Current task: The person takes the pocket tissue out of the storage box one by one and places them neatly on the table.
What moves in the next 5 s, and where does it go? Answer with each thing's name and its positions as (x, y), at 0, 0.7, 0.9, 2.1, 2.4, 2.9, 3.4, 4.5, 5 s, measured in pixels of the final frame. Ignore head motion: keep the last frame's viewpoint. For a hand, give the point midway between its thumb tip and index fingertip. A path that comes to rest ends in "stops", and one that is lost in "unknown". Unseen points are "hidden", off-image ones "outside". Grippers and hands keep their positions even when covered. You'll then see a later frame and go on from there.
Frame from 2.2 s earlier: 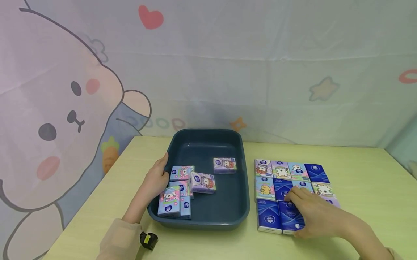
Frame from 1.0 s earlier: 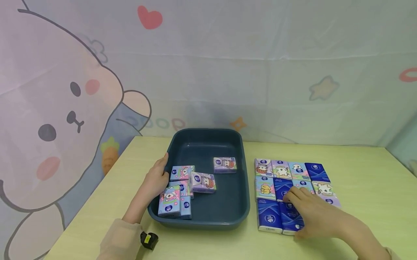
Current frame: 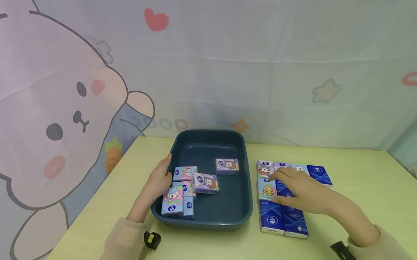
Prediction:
purple cartoon tissue pack: (227, 166) (227, 166) (227, 166) (227, 166) (227, 166) (224, 169) (223, 173) (224, 174) (237, 178)
right hand: (265, 186) (236, 167) (231, 167) (223, 164) (221, 165) (221, 168) (219, 167) (220, 171) (230, 176)

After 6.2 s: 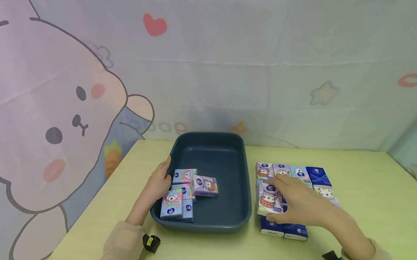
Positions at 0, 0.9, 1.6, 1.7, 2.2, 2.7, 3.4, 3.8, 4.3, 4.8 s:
purple cartoon tissue pack: (270, 199) (315, 212) (315, 220) (315, 220) (315, 221) (315, 222) (313, 218) stops
right hand: (261, 194) (304, 210) (304, 218) (304, 218) (302, 218) (301, 218) (297, 218) (287, 211) (261, 193) (228, 188)

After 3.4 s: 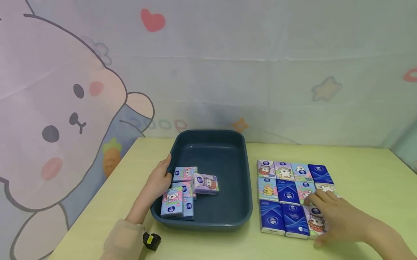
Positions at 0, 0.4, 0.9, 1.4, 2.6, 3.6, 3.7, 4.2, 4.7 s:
purple cartoon tissue pack: (206, 183) (206, 183) (206, 183) (206, 183) (206, 183) (207, 185) (208, 185) (212, 186) (223, 189)
right hand: (299, 217) (288, 210) (262, 192) (229, 186) (207, 174) (203, 179) (204, 178) (210, 179) (221, 183)

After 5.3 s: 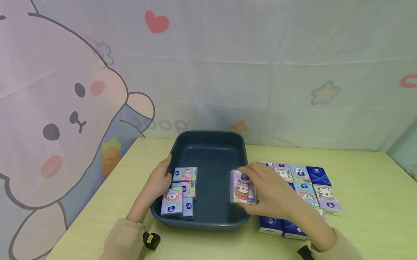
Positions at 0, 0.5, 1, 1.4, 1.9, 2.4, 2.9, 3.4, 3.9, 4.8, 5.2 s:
purple cartoon tissue pack: (242, 187) (259, 191) (278, 195) (300, 202) (318, 206) (335, 216) (340, 223) (340, 226) (340, 225) (341, 229) (341, 229)
right hand: (236, 184) (250, 186) (268, 190) (287, 197) (303, 202) (320, 212) (327, 221) (324, 221) (322, 222) (307, 210) (283, 197)

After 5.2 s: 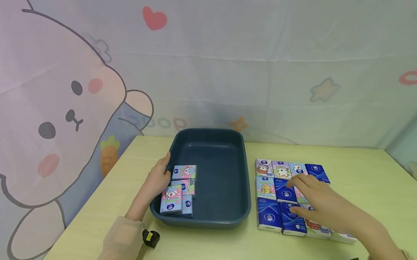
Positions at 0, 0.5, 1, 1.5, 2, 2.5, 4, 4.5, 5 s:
light blue and pink cartoon tissue pack: (171, 199) (171, 199) (171, 199) (171, 199) (171, 199) (171, 201) (200, 200) (216, 199) (237, 198)
right hand: (281, 194) (244, 191) (219, 191) (197, 189) (180, 194) (173, 195) (199, 194) (213, 193) (232, 192)

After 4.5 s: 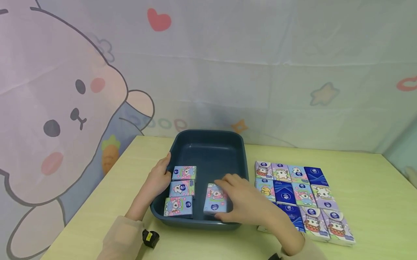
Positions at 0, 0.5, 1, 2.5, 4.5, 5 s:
light blue and pink cartoon tissue pack: (216, 199) (237, 199) (254, 209) (273, 247) stops
right hand: (213, 194) (232, 193) (247, 202) (261, 242) (256, 224) (238, 211)

